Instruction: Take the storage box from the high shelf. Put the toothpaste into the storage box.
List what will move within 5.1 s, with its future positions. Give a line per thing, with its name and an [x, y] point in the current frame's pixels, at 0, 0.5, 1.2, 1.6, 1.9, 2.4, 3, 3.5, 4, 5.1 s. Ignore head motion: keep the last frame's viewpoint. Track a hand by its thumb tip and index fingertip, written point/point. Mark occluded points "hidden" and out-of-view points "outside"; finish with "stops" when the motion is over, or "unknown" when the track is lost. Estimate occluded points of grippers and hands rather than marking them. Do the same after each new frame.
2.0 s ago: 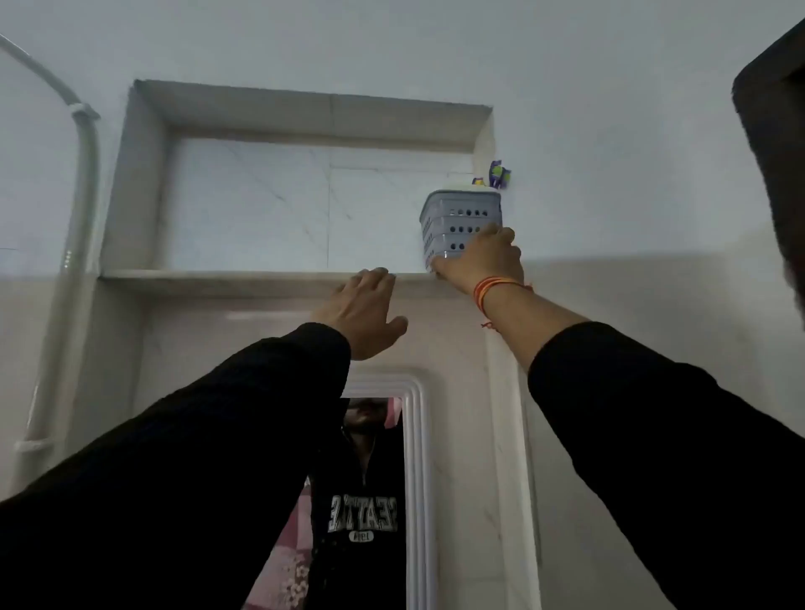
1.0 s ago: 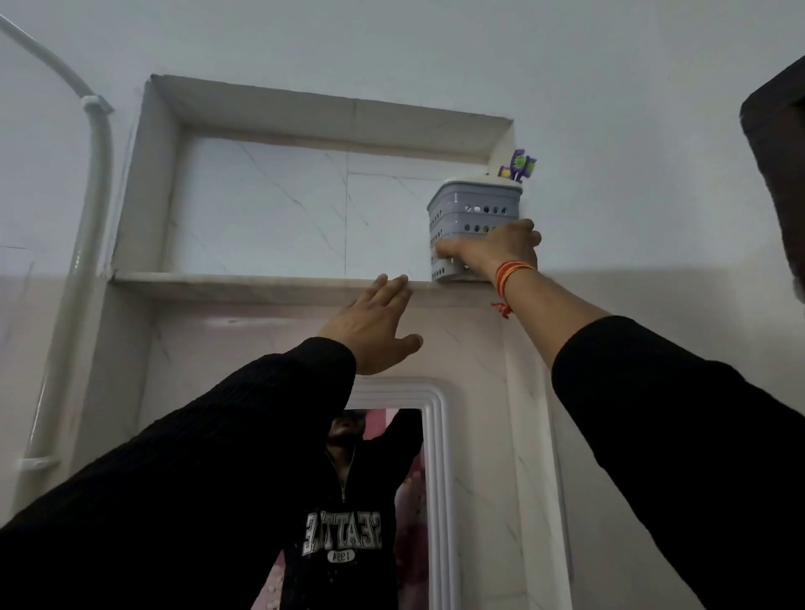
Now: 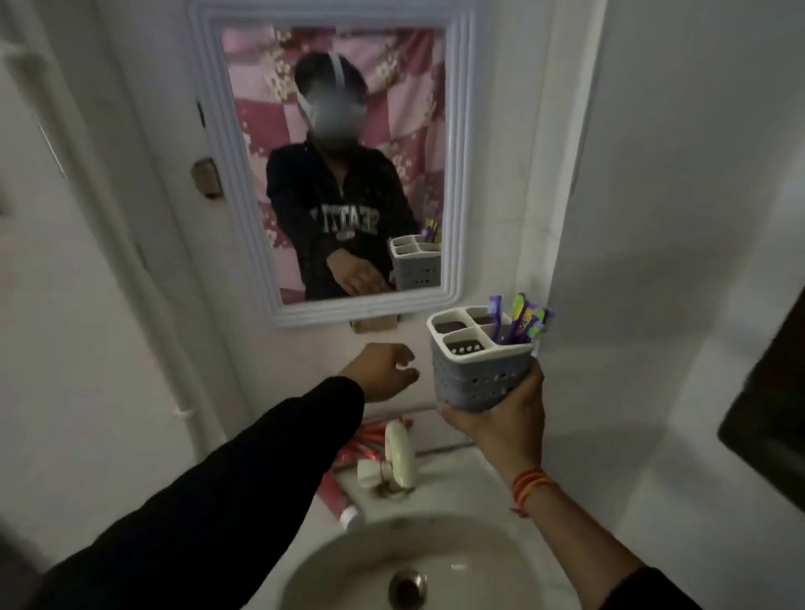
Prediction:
gray storage box with toothbrushes: [482, 358] [462, 457] [452, 455] [452, 458] [451, 460] [450, 463] [450, 463] [449, 461] [448, 462] [450, 455]
large red toothpaste tube: [387, 426] [387, 426] [404, 419] [419, 401] [455, 394] [458, 437] [460, 439] [459, 436] [457, 436] [465, 434]
small red toothpaste tube: hidden hidden hidden hidden hidden [381, 424] [394, 431] [439, 376] [454, 425] [456, 426]
small red toothpaste tube: hidden hidden hidden hidden hidden [380, 427] [380, 427] [380, 427] [380, 427] [399, 405]
left hand: [417, 372]/[410, 361] [403, 423]/[399, 412] [412, 424]/[402, 416] [430, 391]/[428, 375] [460, 375]/[465, 365] [431, 386]/[433, 392] [382, 434]/[377, 427] [426, 369]/[431, 362] [444, 394]/[451, 393] [392, 414]/[393, 403]
right hand: [439, 410]/[516, 353] [433, 512]/[484, 458] [450, 498]/[463, 458] [455, 498]/[459, 454] [461, 506]/[462, 462] [460, 507]/[465, 459] [458, 508]/[462, 467] [457, 505]/[463, 466] [458, 509]/[466, 458] [458, 505]/[458, 473]

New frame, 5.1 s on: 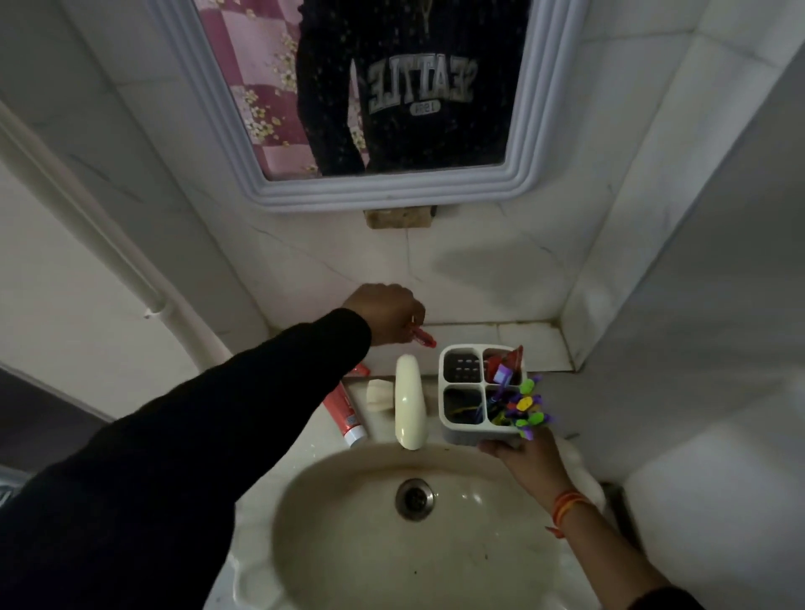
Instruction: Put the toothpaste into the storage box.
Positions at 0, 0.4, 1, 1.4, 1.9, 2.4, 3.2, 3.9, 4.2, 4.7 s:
small red toothpaste tube: [420, 335] [465, 372] [465, 366] stops
small red toothpaste tube: [360, 371] [360, 371] [360, 371] [363, 369] [451, 322] [463, 370] [460, 370] stops
small red toothpaste tube: hidden hidden hidden [290, 354] hidden hidden [335, 366] [430, 349] [451, 412] [462, 410]
left hand: [414, 335]/[419, 320] [471, 345]/[475, 334] [366, 357]/[380, 344] [359, 365]/[359, 365] [451, 326]/[464, 297] [461, 371]/[464, 358] [326, 371]/[327, 364] [423, 328]/[433, 318] [450, 378]/[455, 383] [351, 375]/[334, 379]
right hand: [480, 449]/[488, 416] [483, 447]/[500, 418] [466, 448]/[492, 419] [469, 452]/[489, 425] [463, 449]/[490, 416] stops

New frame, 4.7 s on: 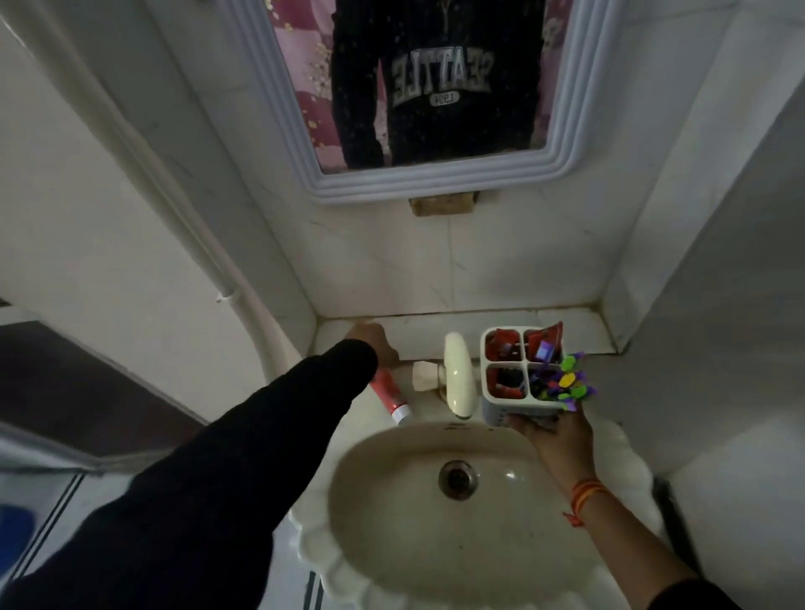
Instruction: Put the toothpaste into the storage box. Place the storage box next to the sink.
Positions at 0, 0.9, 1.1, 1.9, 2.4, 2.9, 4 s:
gray storage box with toothbrushes: [522, 374] [521, 374] [520, 376] [520, 378] [519, 379] [518, 377] [582, 305]
large red toothpaste tube: [545, 341] [542, 340] [542, 339] [539, 339] [538, 339] [537, 339] [588, 262]
small red toothpaste tube: [503, 342] [503, 342] hidden hidden hidden hidden [559, 274]
small red toothpaste tube: [494, 348] [493, 349] hidden hidden hidden hidden [554, 277]
small red toothpaste tube: [503, 387] [500, 386] [500, 389] [497, 391] [493, 391] [494, 390] [559, 312]
red tube with white cap: [387, 391] [459, 299] [509, 345] [520, 371] [521, 377] [514, 368] [552, 291]
left hand: [395, 356]/[379, 361] [449, 289]/[448, 272] [498, 323]/[508, 315] [514, 358]/[520, 347] [510, 354]/[524, 364] [501, 347]/[520, 346] [567, 238]/[560, 268]
right hand: [506, 424]/[534, 393] [504, 421]/[534, 385] [503, 422]/[530, 389] [506, 422]/[533, 385] [508, 421]/[535, 382] [508, 421]/[536, 382] [583, 343]/[613, 311]

